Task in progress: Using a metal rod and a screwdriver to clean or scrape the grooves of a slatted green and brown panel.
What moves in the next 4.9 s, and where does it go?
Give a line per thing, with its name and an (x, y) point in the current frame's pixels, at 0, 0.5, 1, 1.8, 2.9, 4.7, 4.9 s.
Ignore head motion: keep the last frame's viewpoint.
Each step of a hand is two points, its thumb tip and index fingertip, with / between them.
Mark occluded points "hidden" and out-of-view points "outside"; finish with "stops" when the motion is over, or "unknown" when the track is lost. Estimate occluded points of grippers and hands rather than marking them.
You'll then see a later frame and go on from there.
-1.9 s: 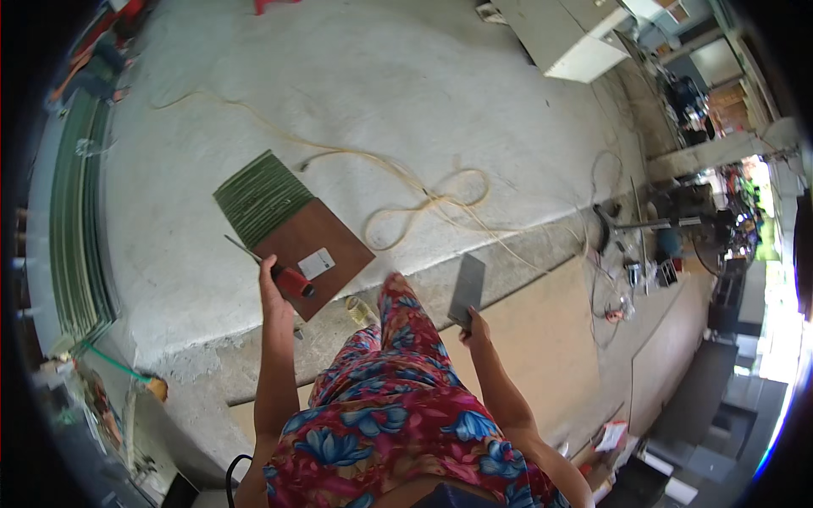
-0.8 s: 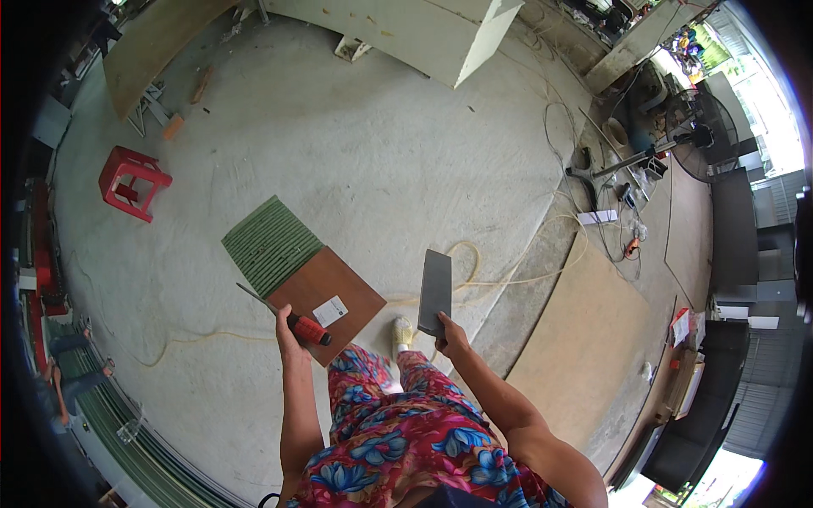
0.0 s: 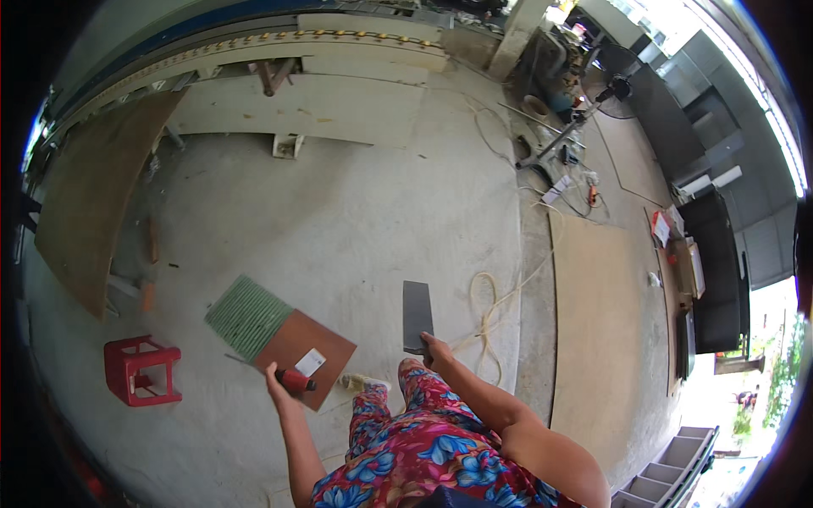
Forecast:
slatted green and brown panel: (278, 339) (232, 257) (175, 241) (145, 300) (146, 306) (153, 299) (156, 303)
red-handled screwdriver: (276, 373) (228, 293) (176, 266) (147, 310) (147, 313) (151, 311) (154, 313)
flat black strip: (418, 316) (382, 277) (300, 243) (197, 279) (172, 271) (162, 275) (162, 275)
left hand: (270, 363)/(280, 362) (221, 281)/(227, 290) (170, 255)/(178, 262) (145, 305)/(149, 309) (146, 309)/(149, 311) (148, 308)/(152, 313) (152, 309)/(157, 311)
right hand: (422, 332)/(423, 342) (366, 286)/(371, 299) (265, 233)/(275, 243) (165, 274)/(174, 274) (152, 277)/(158, 276) (157, 294)/(162, 295) (156, 295)/(165, 296)

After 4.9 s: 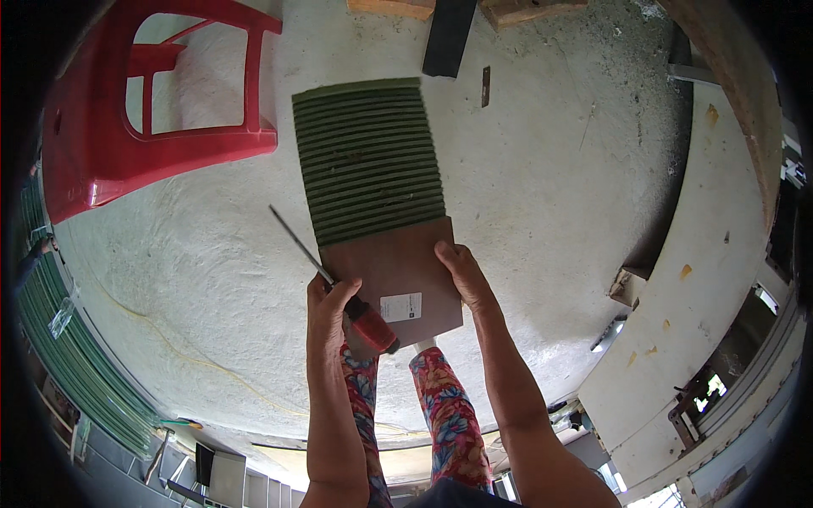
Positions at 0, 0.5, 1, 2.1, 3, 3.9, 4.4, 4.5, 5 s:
slatted green and brown panel: (381, 222) (347, 206) (330, 226) (407, 275) (682, 445) outside outside outside outside
red-handled screwdriver: (346, 297) (336, 299) (311, 330) (381, 334) (658, 475) outside outside outside outside
left hand: (359, 281)/(352, 267) (330, 271)/(323, 252) (305, 298)/(300, 281) (382, 309)/(378, 298) (670, 473)/(664, 460) outside outside outside outside
right hand: (429, 246)/(427, 252) (440, 240)/(431, 271) unknown

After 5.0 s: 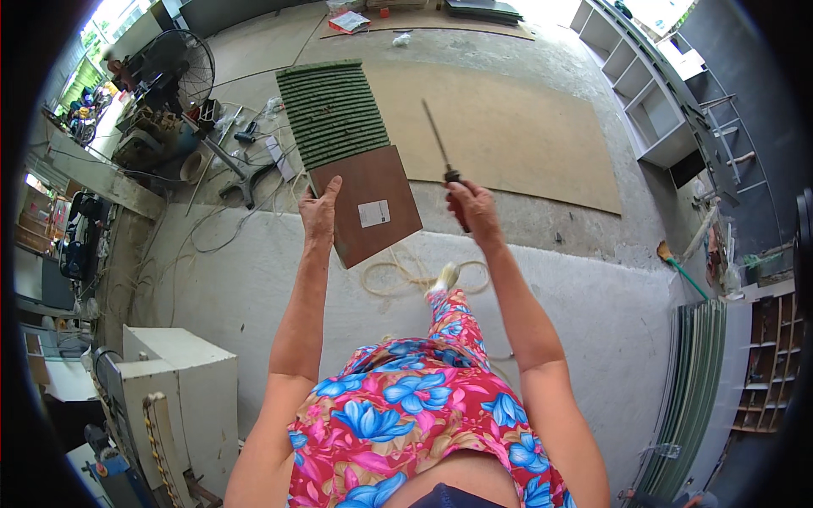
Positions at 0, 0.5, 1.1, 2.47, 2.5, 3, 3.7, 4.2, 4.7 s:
slatted green and brown panel: (349, 157) (400, 49) outside outside outside outside (257, 4) (235, 11) (216, 22)
red-handled screwdriver: (452, 177) (488, 44) outside outside outside outside outside (233, 5) (216, 17)
left hand: (336, 179)/(333, 175) (397, 54)/(392, 58) outside/(376, 4) outside outside outside (262, 1)/(263, 4) (240, 7)/(242, 10) (221, 18)/(222, 20)
right hand: (453, 185)/(446, 187) (490, 45)/(485, 49) outside/(445, 0) outside outside outside outside (233, 4)/(234, 5) (216, 15)/(217, 17)

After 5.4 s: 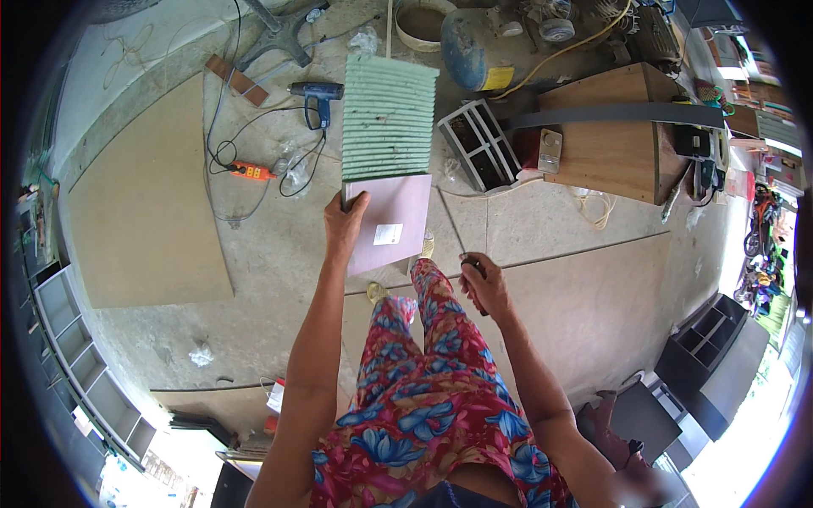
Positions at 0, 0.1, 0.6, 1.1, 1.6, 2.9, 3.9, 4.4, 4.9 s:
slatted green and brown panel: (387, 169) (368, 195) (372, 254) (427, 240) (416, 239) (426, 247) (421, 239) (417, 237) (417, 247)
red-handled screwdriver: (467, 259) (443, 277) (429, 294) (463, 252) (445, 242) (454, 258) stops
left hand: (366, 194)/(360, 196) (352, 216)/(347, 217) (366, 270)/(362, 272) (424, 253)/(420, 253) (408, 248)/(405, 246) (437, 262)/(420, 250) (430, 254)/(414, 244) (405, 263)/(402, 270) (402, 271)/(401, 273)
right hand: (464, 267)/(462, 262) (441, 286)/(440, 280) (426, 300)/(425, 297) (463, 260)/(460, 251) (446, 248)/(442, 234) (459, 262)/(453, 256) stops

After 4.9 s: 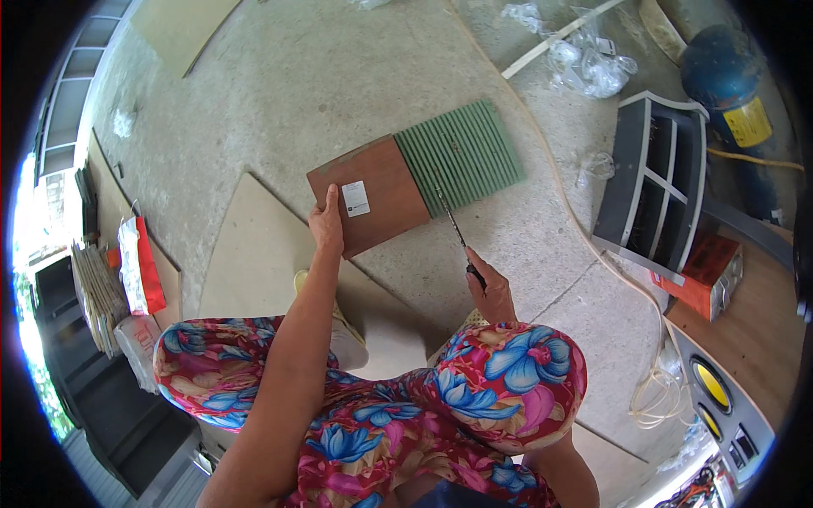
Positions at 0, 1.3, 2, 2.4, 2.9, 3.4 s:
slatted green and brown panel: (417, 175) (354, 194) (341, 206) (341, 207) (365, 180) (382, 170)
red-handled screwdriver: (467, 259) (426, 204) (401, 177) (380, 169) (404, 164) (522, 167)
left hand: (334, 185)/(333, 196) (286, 225)/(287, 240) (281, 234)/(280, 247) (282, 233)/(279, 247) (296, 212)/(293, 224) (312, 204)/(303, 221)
right hand: (471, 276)/(472, 250) (422, 218)/(414, 190) (393, 199)/(397, 169) (371, 182)/(377, 166) (397, 188)/(400, 150) (512, 194)/(515, 184)

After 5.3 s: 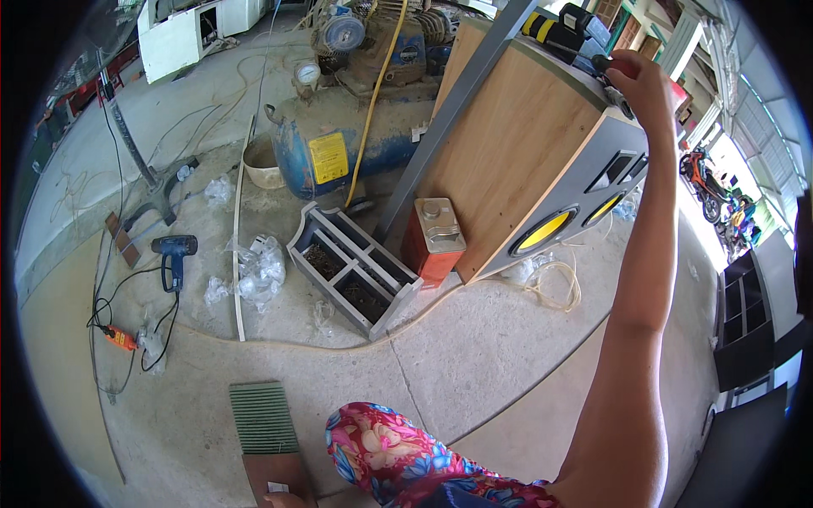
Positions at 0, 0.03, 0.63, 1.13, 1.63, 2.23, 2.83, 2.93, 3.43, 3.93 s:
slatted green and brown panel: hidden hidden hidden hidden (258, 457) (251, 476) (248, 472) (248, 473) (221, 471) (244, 496)
red-handled screwdriver: (601, 66) (598, 63) (584, 69) (595, 69) hidden hidden hidden hidden hidden hidden
long metal rod with pale handle: hidden hidden hidden (660, 121) (525, 345) (282, 444) (277, 462) (282, 462) (227, 432) (227, 487)
right hand: (612, 71)/(615, 54) (607, 67)/(610, 51) (606, 73)/(606, 70) (658, 123)/(666, 129) (543, 343)/(527, 321) (296, 448)/(275, 438) (302, 464)/(284, 458) (309, 464)/(292, 458) (256, 434)/(237, 426) (247, 494)/(235, 483)

